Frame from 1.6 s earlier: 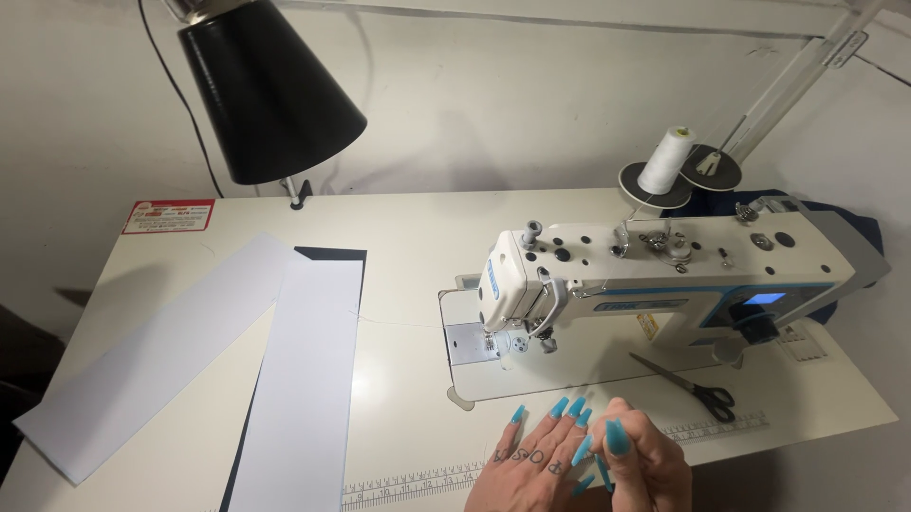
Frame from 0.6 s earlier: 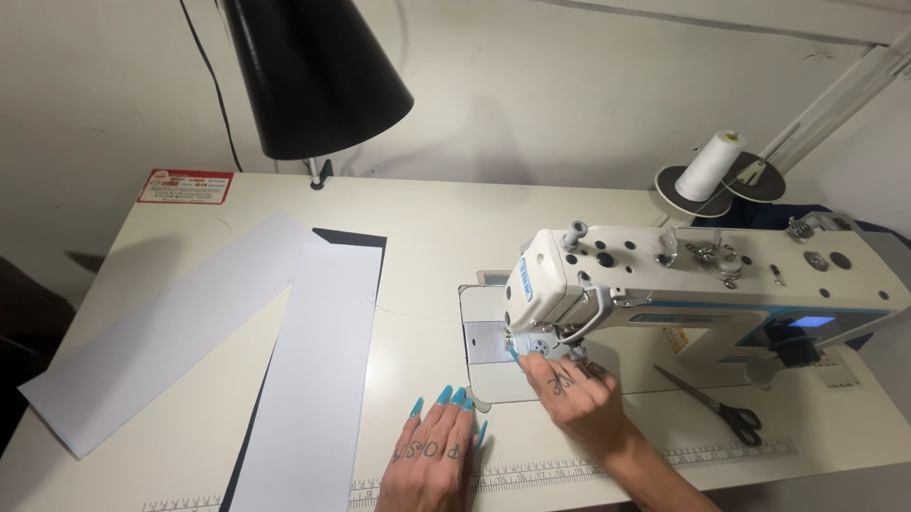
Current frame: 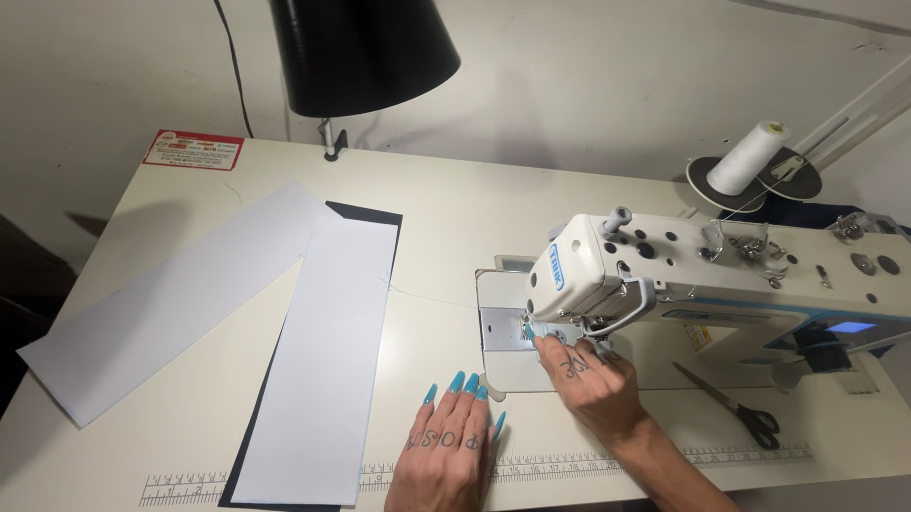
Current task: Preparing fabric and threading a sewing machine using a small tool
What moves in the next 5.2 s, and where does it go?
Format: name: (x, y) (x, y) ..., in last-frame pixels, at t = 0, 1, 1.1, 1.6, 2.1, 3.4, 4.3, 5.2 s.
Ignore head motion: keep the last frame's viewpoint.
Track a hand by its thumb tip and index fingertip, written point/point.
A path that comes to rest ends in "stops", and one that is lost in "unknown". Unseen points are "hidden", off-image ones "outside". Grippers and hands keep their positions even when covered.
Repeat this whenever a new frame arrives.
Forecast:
left hand: (493, 424)/(481, 400) (494, 430)/(478, 398) (495, 430)/(478, 398) (494, 429)/(478, 399) (494, 431)/(477, 399) (497, 432)/(479, 400) (488, 358)/(489, 335) (527, 338)/(524, 318)

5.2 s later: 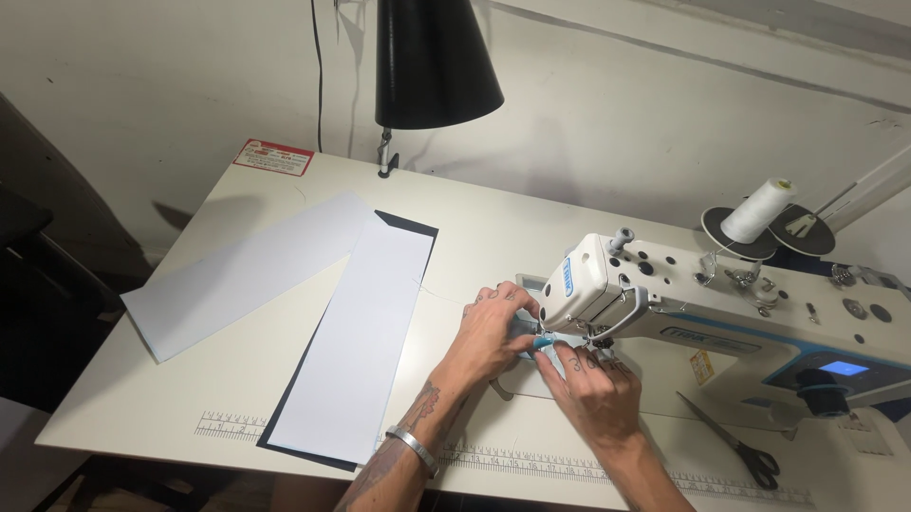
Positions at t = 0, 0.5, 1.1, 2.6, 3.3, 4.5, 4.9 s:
white sewing thread: (544, 338) (544, 338) (543, 336) (540, 329) (535, 330) (564, 423) (578, 434)
left hand: (537, 340)/(536, 321) (542, 340)/(536, 326) (539, 328)/(534, 330) (491, 357)/(489, 357) (494, 361)/(490, 359) (505, 370)/(510, 359) (546, 404)/(571, 424)
right hand: (539, 348)/(556, 343) (537, 348)/(557, 349) (536, 351)/(560, 348) (546, 340)/(553, 339) (533, 338)/(555, 337) (572, 447)/(558, 455) outside

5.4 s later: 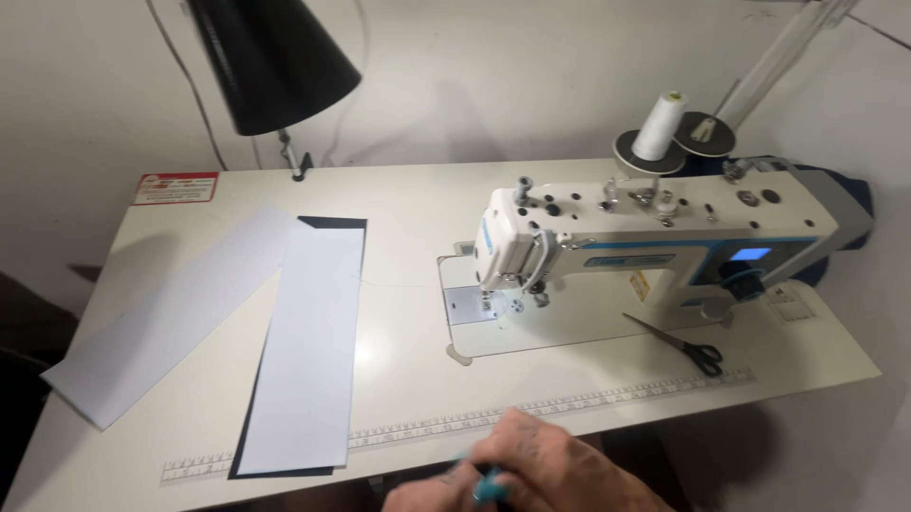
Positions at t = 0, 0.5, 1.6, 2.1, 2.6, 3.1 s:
white sewing thread: (551, 396) (571, 408) (504, 414) (490, 396) (477, 405) (585, 363)
left hand: (475, 469)/(468, 486) (540, 427)/(557, 409) (451, 445)/(474, 439) (468, 435)/(474, 455) (453, 423)/(465, 447) (607, 412)/(595, 358)
right hand: (499, 485)/(481, 476) (589, 432)/(596, 475) (521, 430)/(527, 468) (489, 439)/(502, 469) (489, 439)/(489, 461) (608, 380)/(596, 368)

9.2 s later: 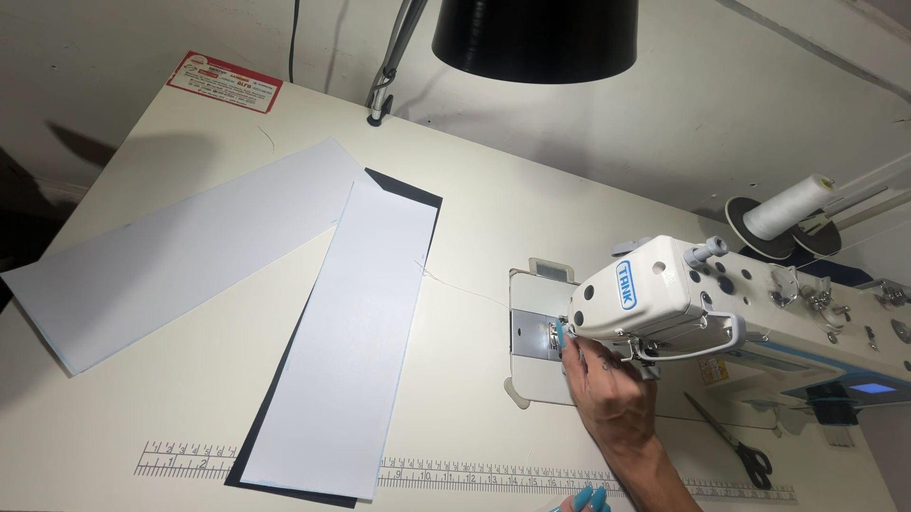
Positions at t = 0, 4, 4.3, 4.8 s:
white sewing thread: (561, 331) (555, 337) (594, 376) (635, 389)
right hand: (563, 342)/(579, 334) (555, 358)/(590, 350) (608, 395)/(625, 392) (650, 422)/(654, 411)

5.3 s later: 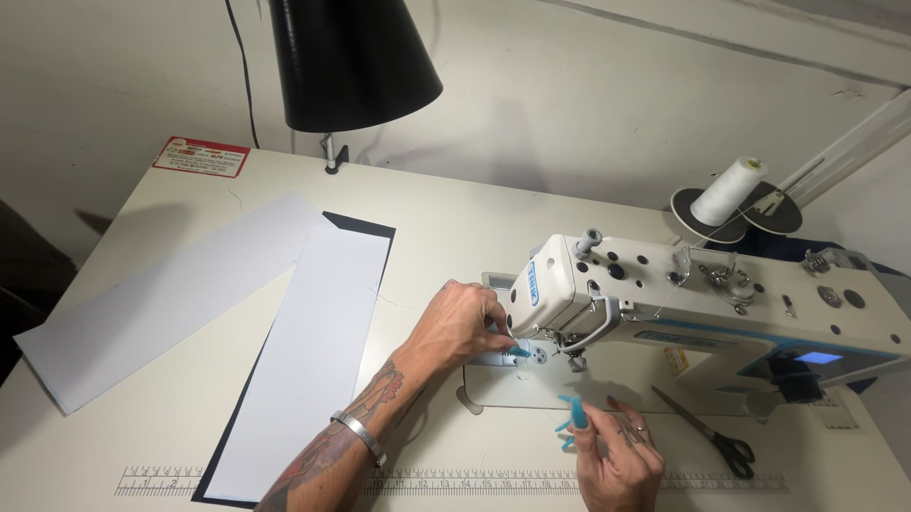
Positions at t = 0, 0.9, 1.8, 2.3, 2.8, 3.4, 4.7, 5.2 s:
white sewing thread: (567, 388) (565, 391) (519, 407) (586, 452) (537, 450) (505, 442) (540, 425) (511, 415)
left hand: (513, 350)/(503, 337) (495, 344)/(476, 347) (487, 367)/(496, 381) (535, 505)/(519, 495) (511, 404)/(530, 420) (497, 482)/(495, 453) (475, 380)/(487, 379) (494, 425)/(465, 433)
right hand: (582, 421)/(581, 407) (582, 418)/(577, 405) (524, 435)/(523, 449) (589, 476)/(569, 510) (540, 476)/(542, 490) (503, 473)/(514, 474) (556, 452)/(554, 456) (500, 457)/(506, 470)

